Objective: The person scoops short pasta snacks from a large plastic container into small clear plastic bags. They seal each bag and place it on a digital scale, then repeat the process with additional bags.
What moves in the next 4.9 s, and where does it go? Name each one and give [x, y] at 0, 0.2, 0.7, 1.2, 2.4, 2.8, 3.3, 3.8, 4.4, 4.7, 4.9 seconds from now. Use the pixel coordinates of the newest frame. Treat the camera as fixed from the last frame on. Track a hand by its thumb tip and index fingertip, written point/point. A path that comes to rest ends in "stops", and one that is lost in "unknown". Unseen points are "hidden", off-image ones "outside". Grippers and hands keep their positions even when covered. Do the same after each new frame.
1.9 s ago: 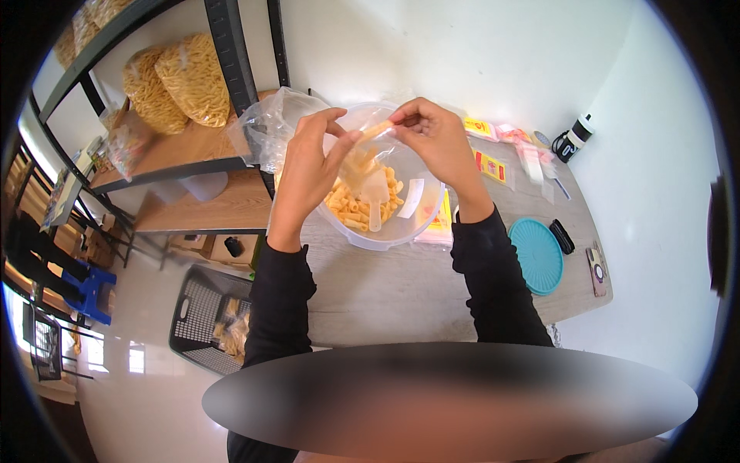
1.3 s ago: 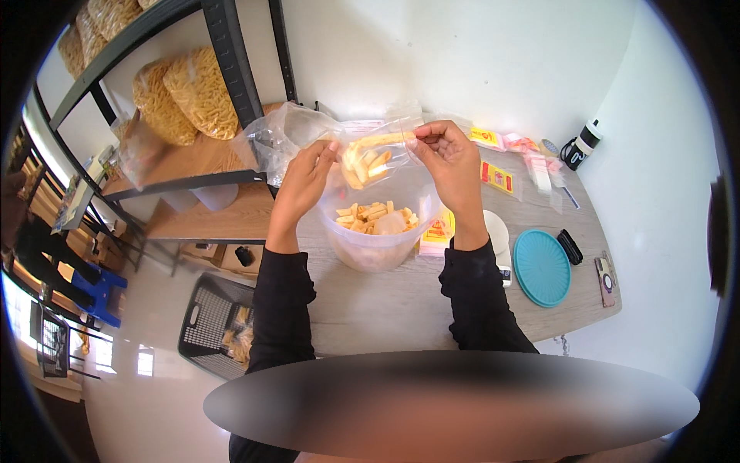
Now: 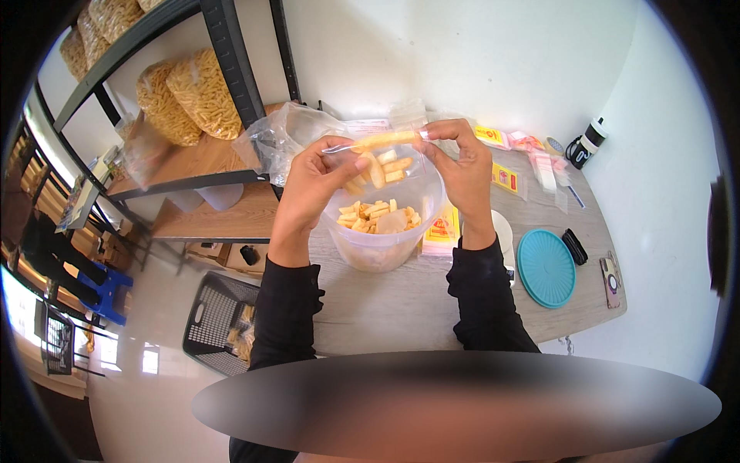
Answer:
small clear zip bag of snacks: [376, 166] [378, 165] [376, 158] [370, 161] [374, 168] [370, 159] [378, 169] [380, 181] [376, 178] [366, 164] [352, 154]
long yellow snack stick: [386, 139] [389, 137] [406, 133] [408, 139] [412, 143] [409, 134] [383, 144] [376, 162] [370, 159] [355, 151] [339, 142]
left hand: [364, 160]/[357, 144] [367, 163]/[359, 145] [356, 162]/[350, 149] [345, 154]/[343, 153] [340, 149]/[337, 148] [337, 145]/[334, 140] [364, 162]/[358, 146] [371, 170]/[369, 156] [368, 171]/[368, 151] [354, 162]/[355, 145] [339, 150]/[337, 135]
right hand: [421, 146]/[424, 134] [424, 142]/[428, 133] [435, 139]/[441, 131] [432, 142]/[437, 134] [443, 149]/[446, 139] [439, 140]/[443, 131] [419, 148]/[421, 141] [413, 159]/[404, 153] [412, 162]/[407, 157] [409, 153]/[400, 146] [410, 150]/[402, 141]

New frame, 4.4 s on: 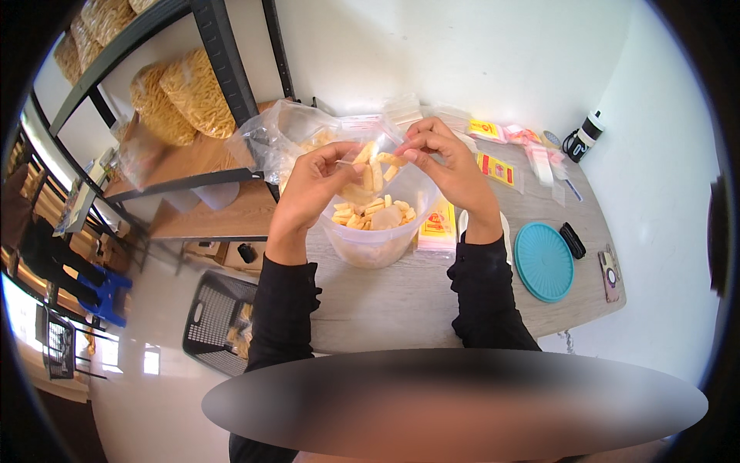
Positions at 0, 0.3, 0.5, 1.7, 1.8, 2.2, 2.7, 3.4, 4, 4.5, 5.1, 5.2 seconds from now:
small clear zip bag of snacks: [369, 174] [359, 160] [345, 150] [336, 152] [336, 151] [340, 160] [355, 166] [354, 174] stops
long yellow snack stick: [363, 155] [348, 147] [331, 138] hidden hidden hidden hidden hidden hidden hidden hidden hidden
short pale snack stick: hidden hidden hidden hidden hidden [406, 101] [375, 134] [367, 157] [364, 164] [359, 167] [345, 178] hidden
left hand: [360, 167]/[361, 146] [346, 158]/[347, 141] [331, 146]/[330, 131] [327, 130]/[336, 121] [329, 131]/[337, 122] [332, 130]/[353, 133] [351, 142]/[363, 153] [352, 144]/[363, 161] [353, 146]/[365, 157] [348, 143]/[363, 155] [344, 137]/[361, 148] [345, 138]/[360, 146]
right hand: [405, 157]/[400, 152] [402, 148]/[392, 141] [403, 144]/[395, 136] [384, 208]/[375, 201] [379, 196]/[369, 187] [407, 105]/[407, 80] [387, 134]/[388, 118] [385, 148]/[385, 139] [381, 154]/[377, 147] [378, 174]/[374, 153] [373, 160]/[370, 146] [379, 156]/[379, 146]

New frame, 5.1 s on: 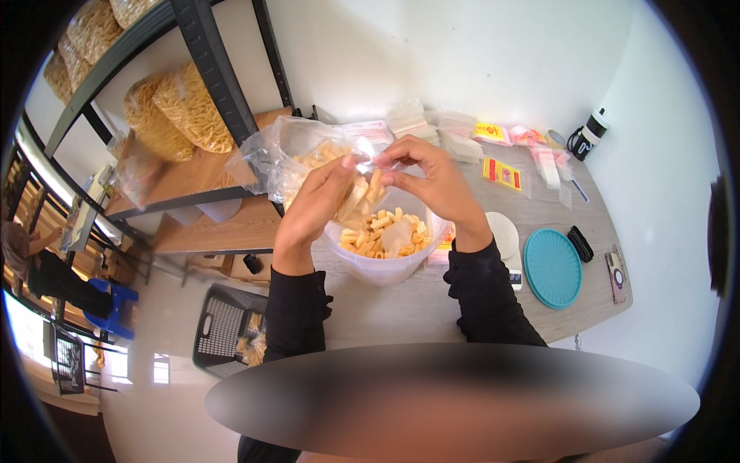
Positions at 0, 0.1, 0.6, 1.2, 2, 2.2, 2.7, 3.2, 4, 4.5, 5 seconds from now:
small clear zip bag of snacks: [361, 192] [362, 194] [365, 187] [297, 190] [313, 239] [316, 240] [301, 238] [277, 227] [312, 192] [334, 194] [343, 212]
long curved yellow snack stick: hidden hidden hidden hidden hidden hidden [355, 235] [318, 177] [331, 165] [362, 161] [367, 173]
left hand: [350, 156]/[367, 165] [351, 158]/[367, 163] [386, 197]/[365, 153] [322, 199]/[298, 184] [338, 245]/[316, 224] [342, 244]/[317, 223] [325, 242]/[299, 224] [304, 229]/[276, 221] [339, 217]/[308, 180] [362, 222]/[330, 175] [349, 204]/[345, 189]
right hand: [382, 180]/[378, 165] [388, 176]/[387, 165] [390, 180]/[392, 169] [431, 157]/[432, 147] [378, 240]/[373, 233] [371, 264]/[364, 256] [364, 241]/[358, 231] [334, 174]/[337, 154] [346, 161]/[351, 148] [382, 159]/[386, 150] [387, 170]/[391, 159]

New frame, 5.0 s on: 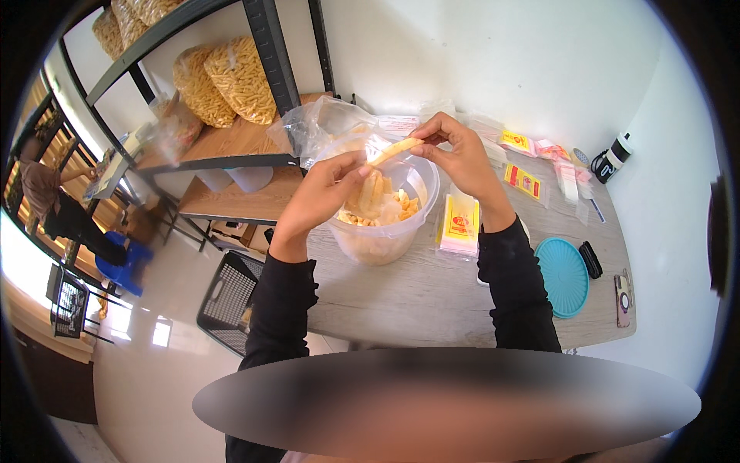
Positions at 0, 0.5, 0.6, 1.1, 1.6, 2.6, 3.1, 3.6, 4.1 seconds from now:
small clear zip bag of snacks: [368, 186] [370, 193] [371, 192] [373, 188] [369, 190] [504, 220] [502, 244] stops
long curved yellow snack stick: [394, 150] [392, 158] [393, 158] [383, 167] hidden hidden hidden hidden hidden
left hand: [374, 174]/[373, 163] [369, 167]/[375, 176] [371, 167]/[378, 177] [373, 162]/[378, 169] [368, 162]/[375, 171] [279, 131]/[289, 118] [262, 123]/[269, 112] [274, 121]/[277, 112] [313, 128]/[313, 115]
right hand: [412, 149]/[417, 140] [411, 158]/[413, 148] [410, 159]/[410, 147] [406, 148]/[395, 153] [388, 175]/[385, 168] [526, 209]/[526, 204] [542, 225]/[542, 223] [528, 227]/[529, 228] [523, 231]/[523, 233]

